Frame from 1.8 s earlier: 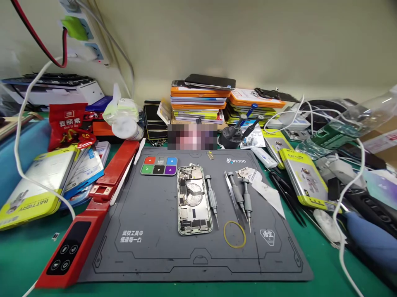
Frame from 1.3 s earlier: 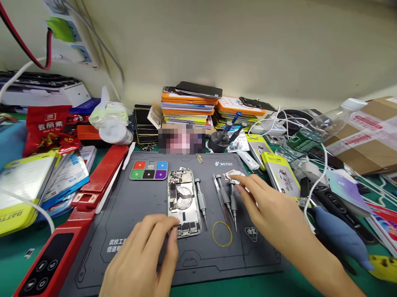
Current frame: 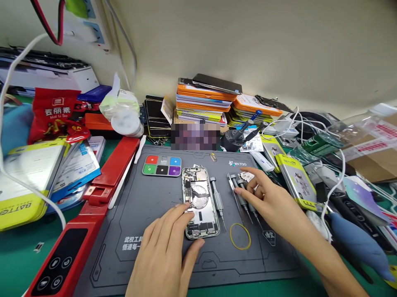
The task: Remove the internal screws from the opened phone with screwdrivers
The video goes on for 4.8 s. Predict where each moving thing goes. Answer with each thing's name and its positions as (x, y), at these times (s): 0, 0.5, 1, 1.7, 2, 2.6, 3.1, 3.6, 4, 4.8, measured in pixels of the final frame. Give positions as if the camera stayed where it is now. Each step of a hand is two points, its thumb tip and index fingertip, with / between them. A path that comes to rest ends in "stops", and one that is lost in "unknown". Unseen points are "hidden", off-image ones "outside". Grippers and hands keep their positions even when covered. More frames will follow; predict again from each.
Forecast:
gray precision screwdriver: (251, 205) (250, 199) (254, 192) (259, 182) (268, 186) (244, 194) (242, 192) (251, 194) (225, 211) (206, 234)
left hand: (192, 236)/(190, 215) (190, 238)/(192, 219) (181, 245)/(202, 229) (185, 239)/(202, 229) (185, 239)/(200, 226) (187, 242)/(199, 233) (191, 243)/(201, 230) (192, 241)/(192, 215) (190, 241)/(188, 213) (186, 241)/(187, 214)
right hand: (238, 186)/(239, 171) (240, 182)/(236, 173) (257, 180)/(251, 170) (252, 184)/(254, 166) (254, 189)/(268, 167) (236, 200)/(236, 176) (237, 198)/(238, 173) (249, 197)/(266, 165) (224, 220)/(234, 190) (206, 240)/(207, 217)

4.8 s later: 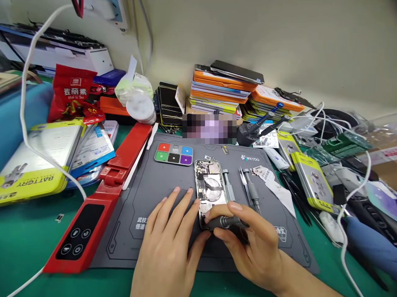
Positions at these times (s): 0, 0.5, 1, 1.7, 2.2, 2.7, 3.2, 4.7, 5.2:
gray precision screwdriver: (222, 223) (218, 226) (222, 228) (227, 222) (228, 217) (232, 217) (228, 218) (231, 224) (240, 215)
left hand: (198, 227)/(200, 202) (197, 228)/(199, 205) (195, 227)/(199, 213) (185, 221)/(191, 215) (188, 224)/(196, 217) (190, 222)/(197, 218) (190, 223)/(197, 216) (192, 226)/(203, 224) (193, 223)/(199, 222)
right hand: (221, 228)/(229, 204) (228, 230)/(218, 215) (222, 238)/(226, 215) (228, 229)/(237, 200) (229, 224)/(238, 196) (232, 226)/(243, 194) (232, 226)/(236, 197) (230, 228)/(241, 206) (239, 221)/(260, 196)

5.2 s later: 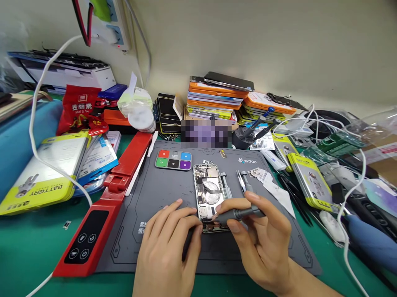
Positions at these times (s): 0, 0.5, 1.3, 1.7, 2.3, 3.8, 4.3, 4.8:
gray precision screwdriver: (234, 214) (234, 202) (221, 212) (219, 212) (221, 211) (219, 212) (219, 216) (221, 213)
right hand: (235, 221)/(249, 194) (229, 208)/(241, 182) (220, 216)/(221, 194) (231, 222)/(226, 198) (224, 217)/(228, 195) (229, 223)/(222, 194) (230, 222)/(220, 200) (222, 217)/(226, 195)

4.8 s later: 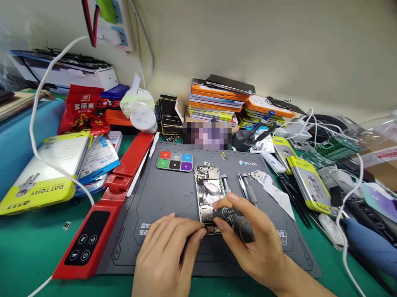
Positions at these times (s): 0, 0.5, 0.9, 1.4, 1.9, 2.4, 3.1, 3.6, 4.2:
gray precision screwdriver: (223, 214) (229, 210) (229, 206) (228, 205) (229, 204) (227, 205) (227, 204) (226, 204) (236, 198)
left hand: (192, 229)/(202, 228) (191, 229)/(202, 229) (190, 229)/(201, 228) (191, 233)/(201, 231) (193, 232)/(204, 231) (193, 232)/(206, 233) (196, 237)/(209, 238) (196, 240)/(211, 242) (185, 229)/(192, 222)
right hand: (224, 219)/(229, 197) (233, 213)/(240, 184) (236, 207)/(241, 175) (234, 207)/(238, 174) (235, 204)/(237, 172) (235, 205)/(235, 173) (234, 202)/(230, 172) (231, 202)/(226, 172) (244, 197)/(246, 167)

